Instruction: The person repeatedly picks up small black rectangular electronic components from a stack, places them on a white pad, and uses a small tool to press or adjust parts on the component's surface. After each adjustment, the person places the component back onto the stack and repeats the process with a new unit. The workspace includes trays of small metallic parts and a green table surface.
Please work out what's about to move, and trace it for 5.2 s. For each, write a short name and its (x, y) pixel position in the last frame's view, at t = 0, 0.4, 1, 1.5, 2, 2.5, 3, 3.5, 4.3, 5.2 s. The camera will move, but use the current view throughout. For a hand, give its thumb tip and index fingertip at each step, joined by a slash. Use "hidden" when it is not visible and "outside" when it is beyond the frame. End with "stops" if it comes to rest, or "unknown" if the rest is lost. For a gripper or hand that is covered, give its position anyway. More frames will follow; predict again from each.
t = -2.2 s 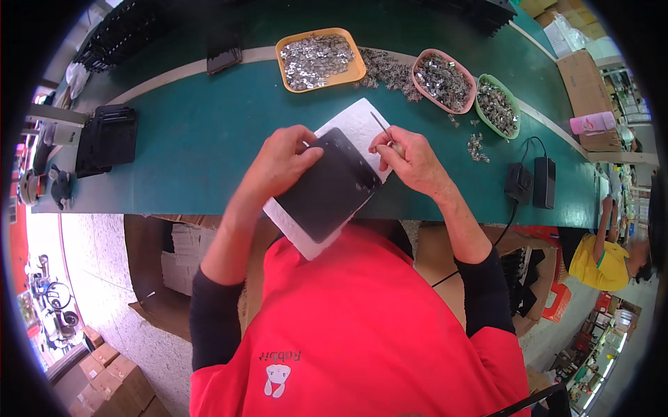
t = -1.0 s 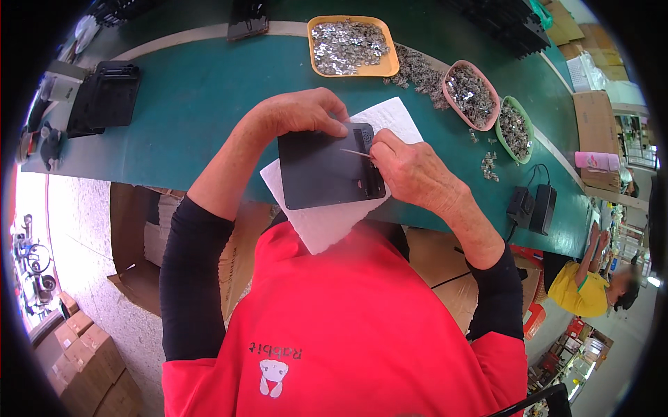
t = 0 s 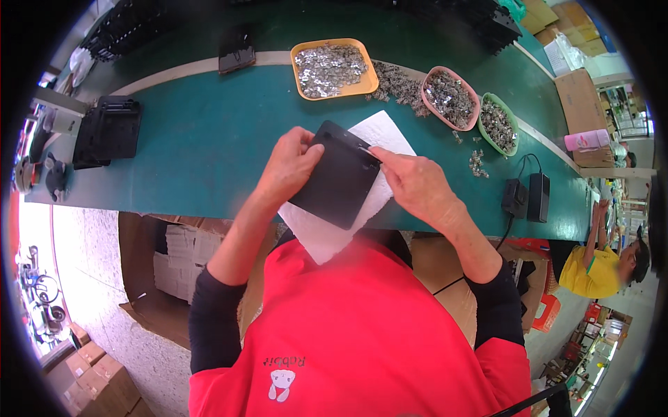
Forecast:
black plastic housing: (336, 175) (340, 180) (339, 180) (339, 181) (335, 175) (331, 178) (351, 179) (355, 183) (353, 184) (344, 198)
small yellow-handled screwdriver: (376, 155) (371, 152) (369, 150) (363, 150) (367, 135) (372, 121) (376, 108) (366, 95) (352, 78) (359, 95)
left hand: (320, 147)/(316, 145) (319, 152)/(313, 150) (329, 155)/(332, 141) (328, 155)/(331, 141) (326, 149)/(332, 137) (324, 152)/(331, 140) (336, 159)/(332, 139) (339, 162)/(333, 139) (343, 160)/(341, 143) (343, 169)/(354, 156)
right hand: (389, 166)/(378, 150) (389, 170)/(368, 146) (387, 170)/(366, 145) (378, 161)/(373, 152) (379, 156)/(376, 152) (367, 158)/(368, 158) (371, 112)/(372, 111) (346, 85)/(349, 87) (350, 81)/(353, 81) (358, 111)/(363, 116)

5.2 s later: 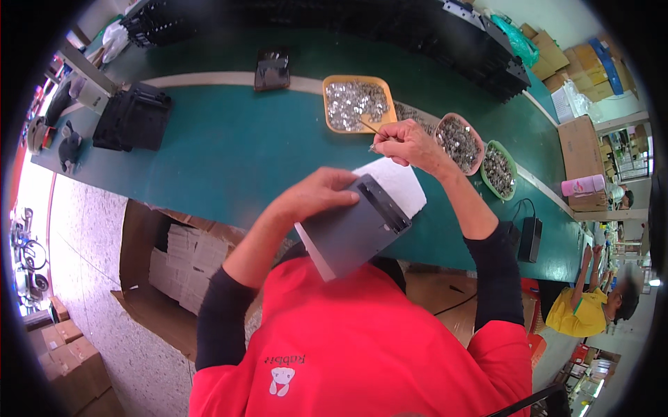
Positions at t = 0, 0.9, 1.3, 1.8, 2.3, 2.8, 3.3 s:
black plastic housing: (355, 225) (344, 248) (345, 246) (345, 249) (346, 238) (353, 215) (350, 215)
small yellow-handled screwdriver: (380, 133) (367, 206) (367, 203) (365, 207) (382, 209) (369, 186) (357, 185)
small metal clip: (373, 149) hidden hidden hidden hidden (356, 174) hidden
left hand: (358, 199)/(368, 188) (358, 227)/(364, 218) (356, 224)/(362, 214) (358, 226)/(361, 220) (348, 213)/(357, 205) (348, 190)/(349, 168) (341, 178)/(343, 169)
right hand: (377, 148)/(380, 153) (380, 209)/(382, 205) (376, 207)/(373, 204) (376, 211)/(374, 207) (387, 214)/(372, 206) (389, 201)/(373, 181) (375, 203)/(360, 179)

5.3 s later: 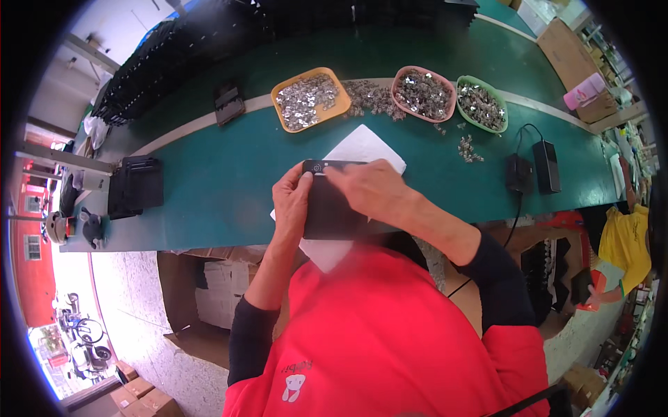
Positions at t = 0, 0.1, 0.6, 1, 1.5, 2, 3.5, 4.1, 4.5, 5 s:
black plastic housing: (337, 200) (333, 187) (317, 185) (318, 180) (319, 180) (319, 181) (312, 181) stops
small yellow-handled screwdriver: (329, 175) (357, 168) (375, 194) (355, 205) (357, 208) (354, 210) (378, 172) (364, 140) (347, 111) (353, 137)
left hand: (307, 172)/(313, 159) (309, 167)/(307, 144) (332, 220)/(339, 205) (339, 217)/(336, 197) (340, 217)/(339, 201) (340, 216)/(337, 202) (346, 207)/(332, 180) (350, 206)/(335, 175) (353, 207)/(342, 172) (355, 206)/(340, 171)
right hand: (339, 180)/(337, 177) (368, 161)/(356, 152) (385, 198)/(380, 198) (362, 208)/(366, 208) (366, 214)/(369, 213) (366, 221)/(366, 219) (358, 181)/(357, 166) (346, 151)/(347, 149) (328, 125)/(337, 127) (331, 141)/(337, 138)

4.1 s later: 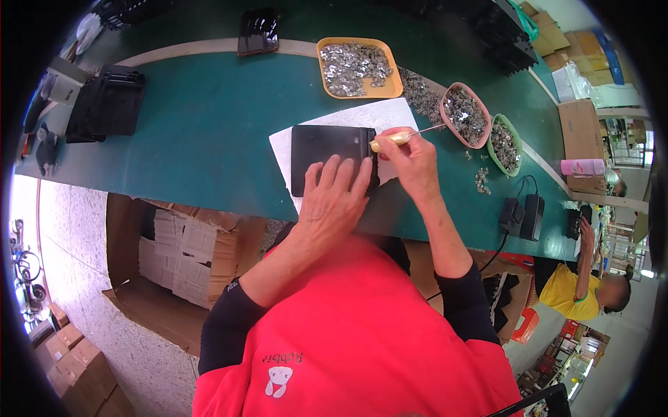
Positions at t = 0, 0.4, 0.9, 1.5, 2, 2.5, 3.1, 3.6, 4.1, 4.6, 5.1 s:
black plastic housing: (332, 158) (333, 156) (328, 156) (328, 161) (317, 162) (317, 174) (306, 173) (391, 162) (408, 132) (478, 105) (498, 163)
small yellow-handled screwdriver: (405, 137) (397, 100) (395, 129) (388, 124) (386, 116) (399, 111) (417, 141) (433, 174) (440, 172) (487, 152) (484, 148)
left hand: (363, 197)/(365, 161) (364, 199)/(372, 160) (368, 198)/(371, 159) (368, 197)/(370, 158) (371, 192)/(370, 156) (382, 183)/(378, 149) (362, 139)/(367, 121) (346, 133)/(350, 112) (347, 99)/(354, 96) (427, 72)/(428, 72) (462, 152)/(466, 123)
right hand: (383, 140)/(382, 137) (374, 105)/(377, 110) (371, 123)/(375, 122) (366, 127)/(372, 129) (381, 115)/(382, 120) (384, 109)/(389, 113) (413, 147)/(411, 140) (411, 165)/(399, 167) (416, 165)/(409, 170) (473, 137)/(464, 136) (473, 161)/(467, 151)

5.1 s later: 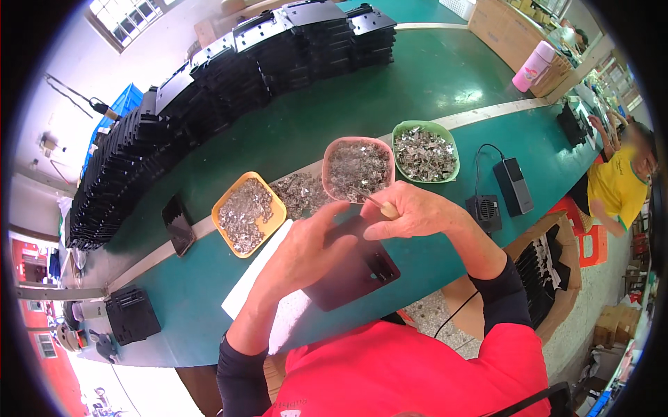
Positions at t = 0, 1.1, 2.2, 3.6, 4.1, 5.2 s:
black plastic housing: (350, 266) (374, 19) (267, 32) hidden hidden hidden
black plastic housing: (138, 314) (138, 314) (138, 314) (288, 295) (284, 297) (286, 289)
small yellow-handled screwdriver: (381, 205) (411, 14) (299, 277) (450, 207) (446, 205) (297, 248)
left hand: (350, 241)/(345, 201) (310, 273)/(308, 255) (142, 307)/(143, 315) (324, 315)/(319, 305) (324, 314)/(313, 299) (329, 310)/(306, 286)
right hand: (372, 234)/(368, 221) (393, 15)/(395, 21) (301, 282)/(295, 274) (442, 214)/(442, 209) (434, 212)/(432, 207) (301, 252)/(299, 250)

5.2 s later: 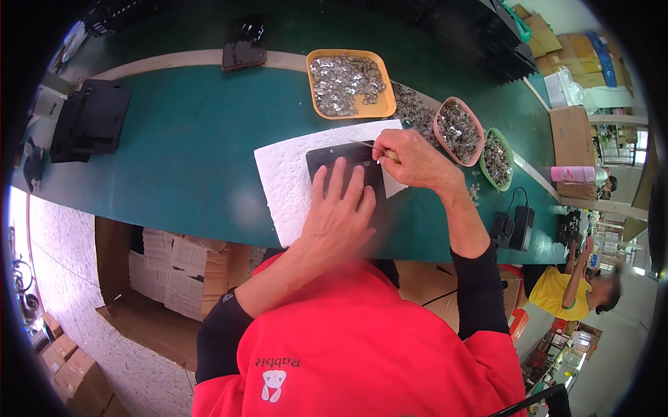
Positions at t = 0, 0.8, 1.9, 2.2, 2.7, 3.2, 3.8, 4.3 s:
small yellow-handled screwdriver: (382, 150) (406, 143) (407, 148) (395, 144) (389, 147) (393, 145) (381, 160) (378, 162)
left hand: (367, 230)/(369, 191) (373, 215)/(367, 182) (367, 202)/(362, 172) (367, 210)/(363, 172) (369, 210)/(364, 172) (366, 208)/(363, 170) (366, 204)/(366, 161) (367, 205)/(364, 162)
right hand: (386, 156)/(382, 154) (384, 158)/(384, 152) (389, 160)/(388, 163) (386, 153)/(387, 158) (382, 151)/(387, 154) (374, 149)/(378, 146) (390, 184)/(384, 157) (384, 191)/(384, 161)

